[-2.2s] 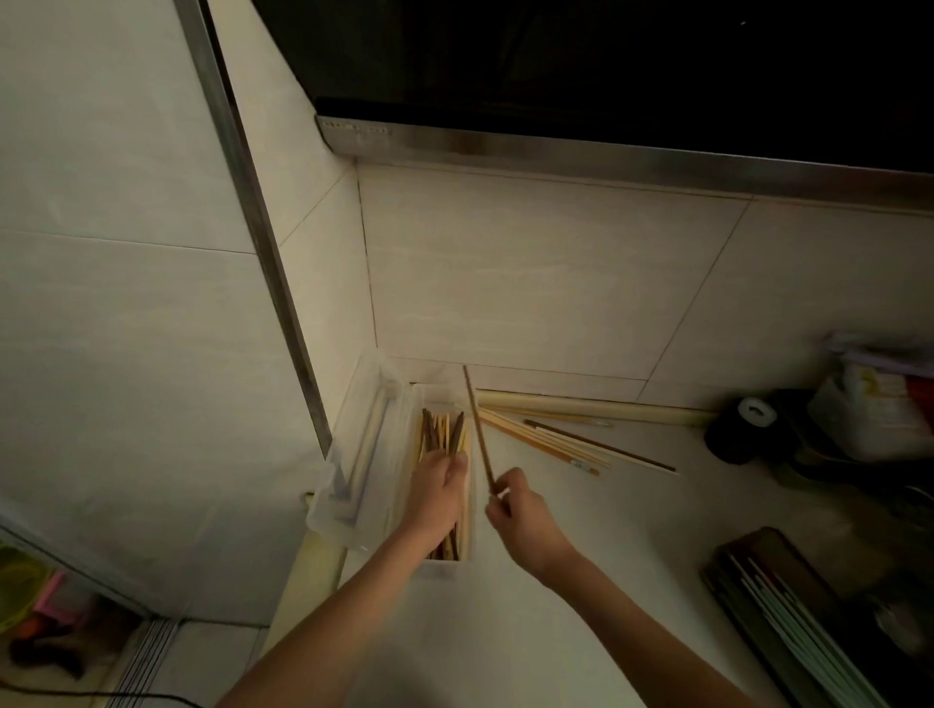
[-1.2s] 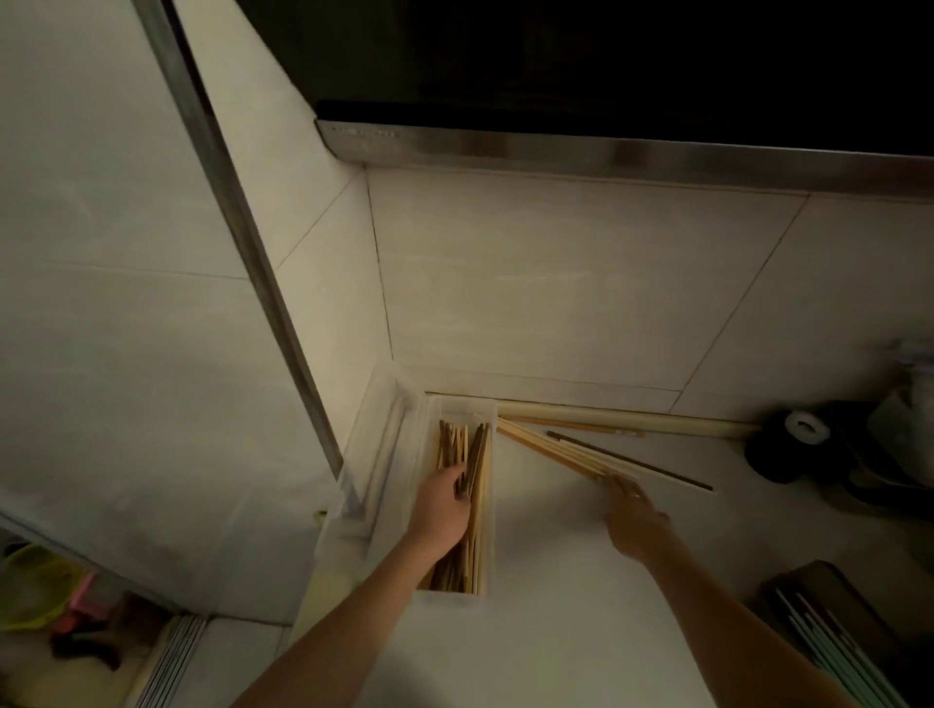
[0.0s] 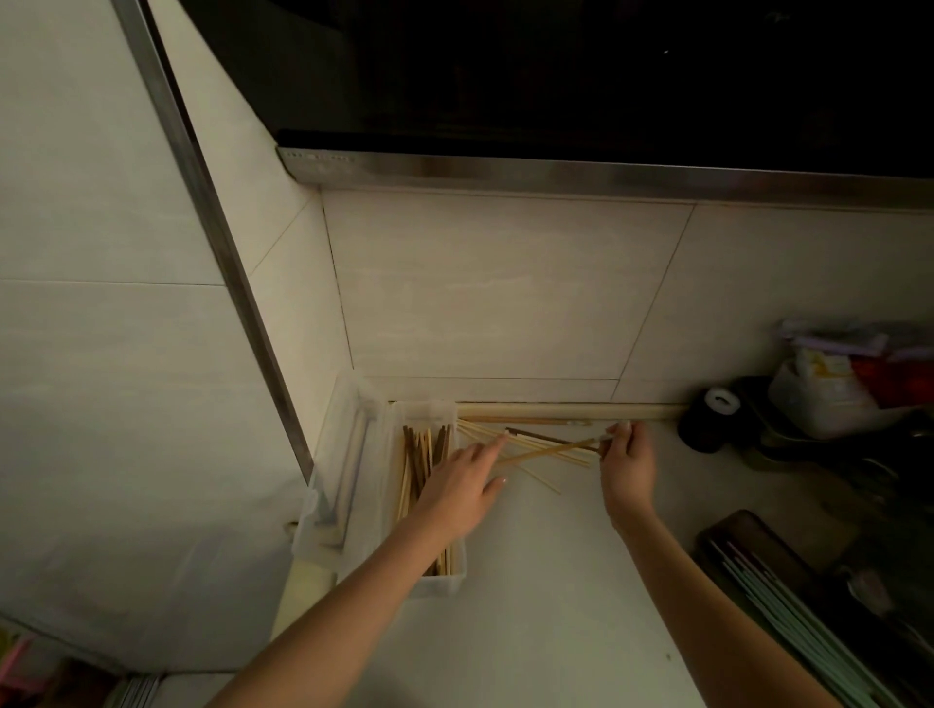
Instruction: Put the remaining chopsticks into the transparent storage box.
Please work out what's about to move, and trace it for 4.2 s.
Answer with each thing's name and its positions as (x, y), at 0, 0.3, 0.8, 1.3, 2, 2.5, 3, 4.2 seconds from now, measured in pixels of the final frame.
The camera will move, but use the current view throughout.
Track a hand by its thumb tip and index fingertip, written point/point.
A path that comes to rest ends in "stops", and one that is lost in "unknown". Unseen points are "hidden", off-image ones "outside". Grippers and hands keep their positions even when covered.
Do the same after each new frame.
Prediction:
golden chopstick with patterned end: (552, 450) (555, 434) (421, 456) hidden hidden hidden hidden hidden
pale bamboo chopstick: (514, 461) (514, 461) (514, 461) (508, 453) (450, 432) (431, 473) hidden hidden
pale bamboo chopstick: hidden hidden (515, 437) (515, 437) (515, 437) (515, 437) (518, 439) (438, 449)
left hand: (503, 471)/(504, 423) (502, 463)/(507, 426) (418, 487)/(415, 459) (434, 507)/(434, 470) (462, 446)/(448, 428) (428, 488)/(422, 460) (438, 481)/(434, 454) (438, 449)/(426, 422)
right hand: (625, 425)/(608, 434) (626, 404)/(609, 412) (564, 461)/(567, 452) (555, 492)/(547, 487) (464, 506)/(463, 507) (526, 458)/(523, 460) (559, 473)/(563, 444) (444, 507)/(436, 463)

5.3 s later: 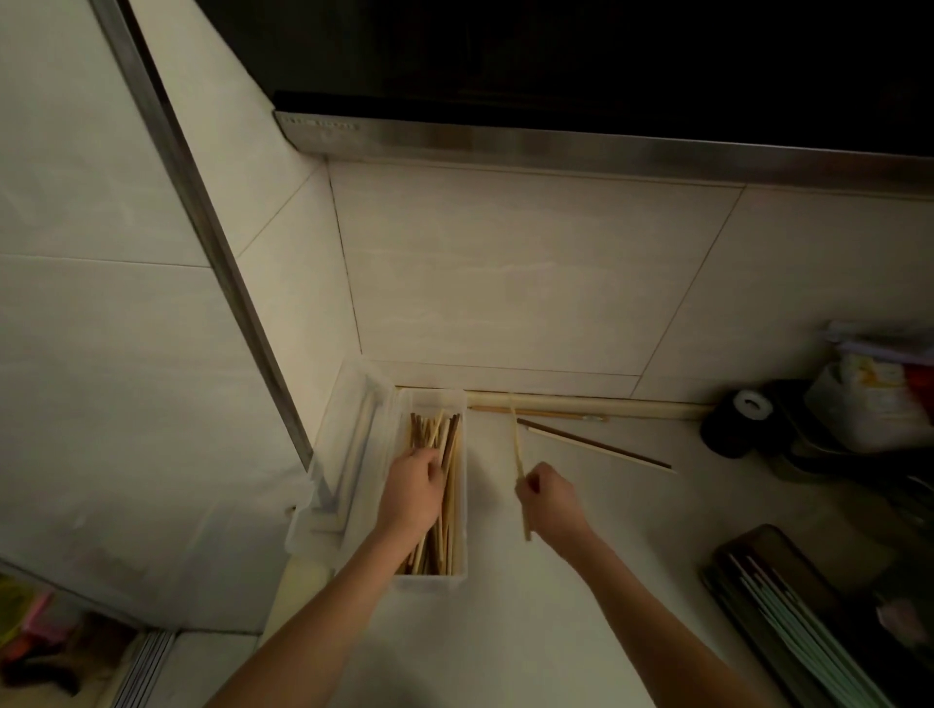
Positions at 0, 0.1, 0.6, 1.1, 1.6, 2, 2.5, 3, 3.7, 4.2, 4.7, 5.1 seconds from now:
pale bamboo chopstick: (521, 470) (487, 471) (430, 483) hidden hidden hidden hidden hidden hidden hidden hidden hidden
dark brown chopstick: (594, 442) (594, 442) (594, 442) (595, 442) (596, 481) (570, 533) (491, 484) (430, 490) hidden hidden hidden hidden
pale bamboo chopstick: (594, 447) (594, 447) (594, 447) (595, 445) (595, 482) (574, 551) (589, 613) (575, 588) (557, 554) (434, 481) hidden hidden
left hand: (439, 457)/(441, 445) (442, 445)/(440, 432) (435, 457)/(430, 438) (435, 466)/(439, 444) (435, 457)/(437, 442) (454, 459)/(457, 444) (455, 440)/(459, 434) (437, 467)/(433, 437) (446, 474)/(450, 450) (440, 454)/(437, 423) (483, 423)/(490, 400) (499, 425)/(518, 406)
right hand: (519, 479)/(524, 491) (488, 477)/(492, 490) (490, 486)/(486, 493) (601, 465)/(592, 433) (596, 477)/(600, 454) (562, 527)/(574, 515) (489, 455)/(490, 467) (475, 449)/(478, 454) (556, 537)/(561, 528) (463, 464)/(447, 461) (582, 439)/(569, 410) (566, 430)/(565, 407)

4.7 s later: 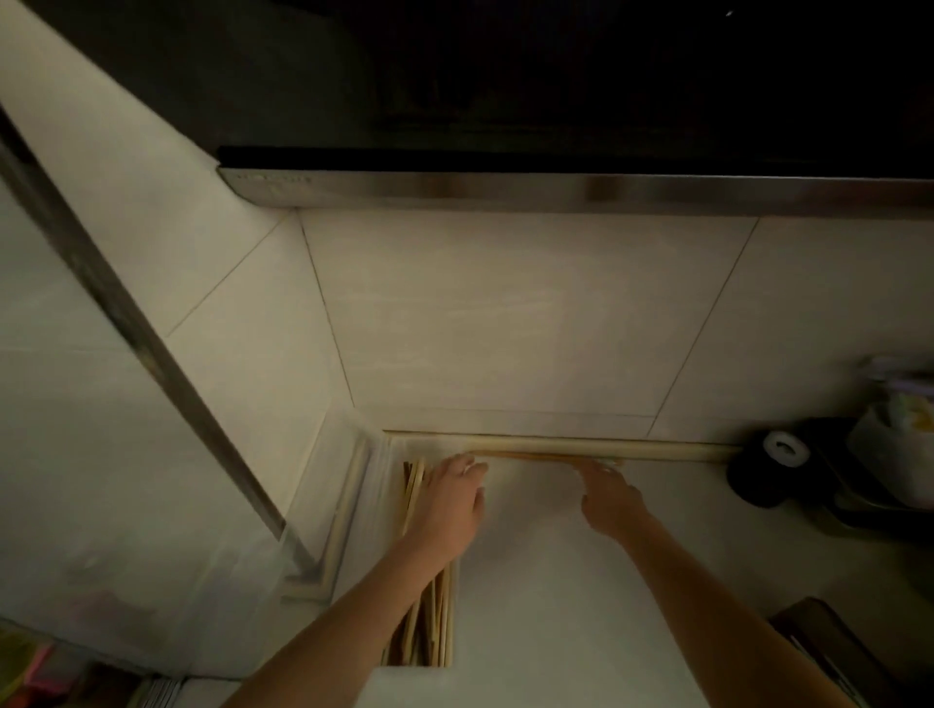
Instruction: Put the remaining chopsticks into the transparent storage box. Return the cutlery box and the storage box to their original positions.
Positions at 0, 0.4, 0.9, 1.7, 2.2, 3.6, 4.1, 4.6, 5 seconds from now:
transparent plastic storage box: (419, 558) (419, 558) (419, 558) (419, 558) (421, 571) (565, 665) (555, 644) (562, 593) (584, 575)
dark box of green chopsticks: (832, 660) (832, 660) (832, 660) (832, 660) (832, 660) (832, 660) (832, 660) (832, 660) outside
golden chopstick with patterned end: (543, 457) (548, 472) (554, 463) (421, 502) hidden hidden hidden hidden hidden
left hand: (479, 479)/(487, 451) (499, 477)/(520, 454) (515, 475)/(532, 438) (418, 555)/(421, 530) (417, 576)/(427, 546) (409, 545)/(446, 587) (531, 632)/(502, 553) (565, 636)/(555, 541) (707, 644)/(714, 562)
right hand: (592, 491)/(577, 457) (575, 478)/(574, 451) (600, 467)/(583, 465) (465, 532)/(465, 480) (453, 578)/(457, 570) (733, 574)/(697, 613) (602, 651)/(607, 577) (611, 599)/(617, 535) outside

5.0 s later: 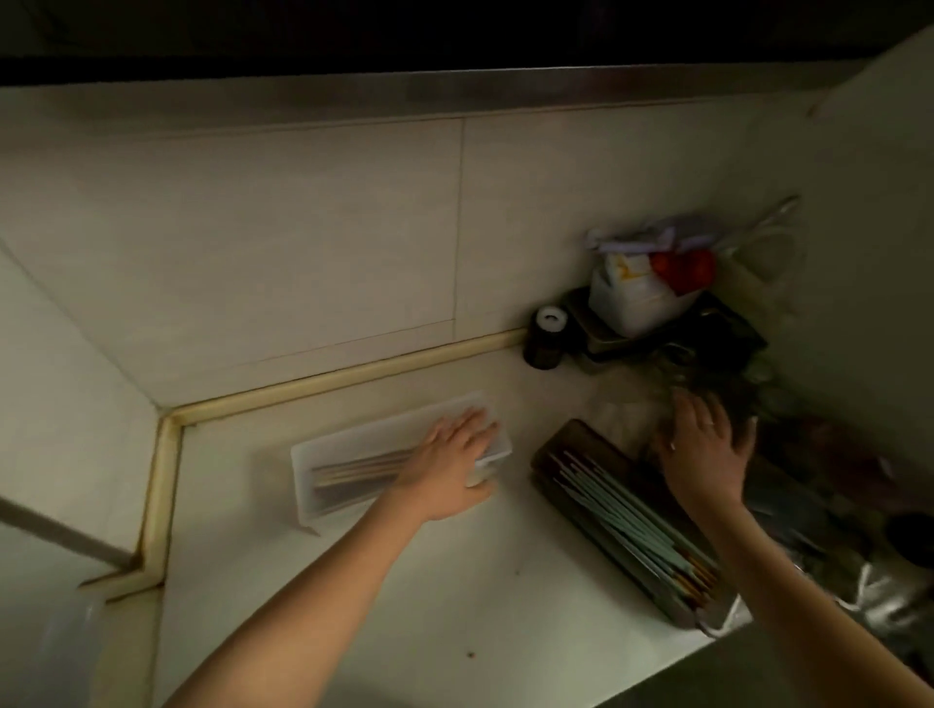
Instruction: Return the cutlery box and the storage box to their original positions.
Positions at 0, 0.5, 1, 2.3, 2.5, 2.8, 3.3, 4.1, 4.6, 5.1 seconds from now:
transparent plastic storage box: (397, 461) (395, 466) (395, 466) (395, 466) (395, 466) (399, 461) (273, 440) (249, 410) (254, 427) (254, 427)
dark box of green chopsticks: (635, 523) (641, 530) (636, 519) (619, 525) (611, 522) (599, 520) (538, 485) (522, 463) (486, 474) (462, 420)
dark cutlery box with forks: (773, 526) (773, 526) (739, 494) (733, 498) (707, 470) stops
left hand: (497, 475)/(496, 416) (596, 462)/(600, 426) (627, 521)/(630, 457) (601, 526)/(597, 458) (558, 475)/(556, 430) (394, 484)/(428, 427) (260, 462)/(304, 413) (304, 419)/(288, 379) (419, 447)/(415, 450) (377, 401)/(376, 413)
right hand: (663, 432)/(682, 390) (583, 538)/(604, 484) (750, 508)/(770, 462) (662, 502)/(674, 439) (582, 551)/(596, 455) (553, 558)/(580, 453) (495, 517)/(515, 427) (501, 503)/(484, 412) (471, 498)/(488, 414) (514, 408)/(558, 381)

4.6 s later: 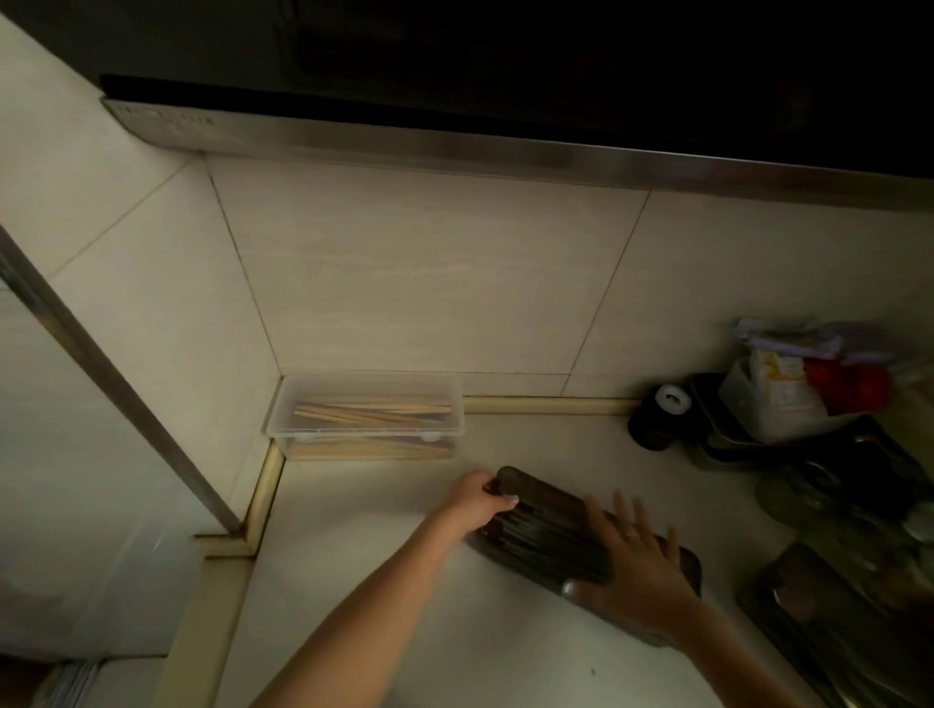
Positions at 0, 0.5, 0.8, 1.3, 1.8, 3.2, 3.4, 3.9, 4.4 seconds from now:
dark box of green chopsticks: (584, 552) (576, 489) (459, 377) (361, 382) stops
dark cutlery box with forks: (843, 631) (843, 631) (843, 631) (843, 631) (843, 631) (635, 526) (567, 483) (523, 431) (521, 425)
left hand: (516, 500)/(509, 500) (494, 444)/(488, 455) (377, 342)/(369, 359) (364, 378)/(326, 350) (415, 401)/(408, 367) (618, 606)/(609, 536) (571, 516)/(562, 462) (511, 449)/(509, 406) (493, 443)/(504, 398)
right hand: (564, 573)/(598, 488) (633, 491)/(686, 476) (522, 371)/(572, 348) (425, 393)/(436, 356) (505, 412)/(512, 379) (719, 585)/(721, 534) (645, 522)/(643, 475) (587, 449)/(578, 408) (591, 438)/(589, 397)

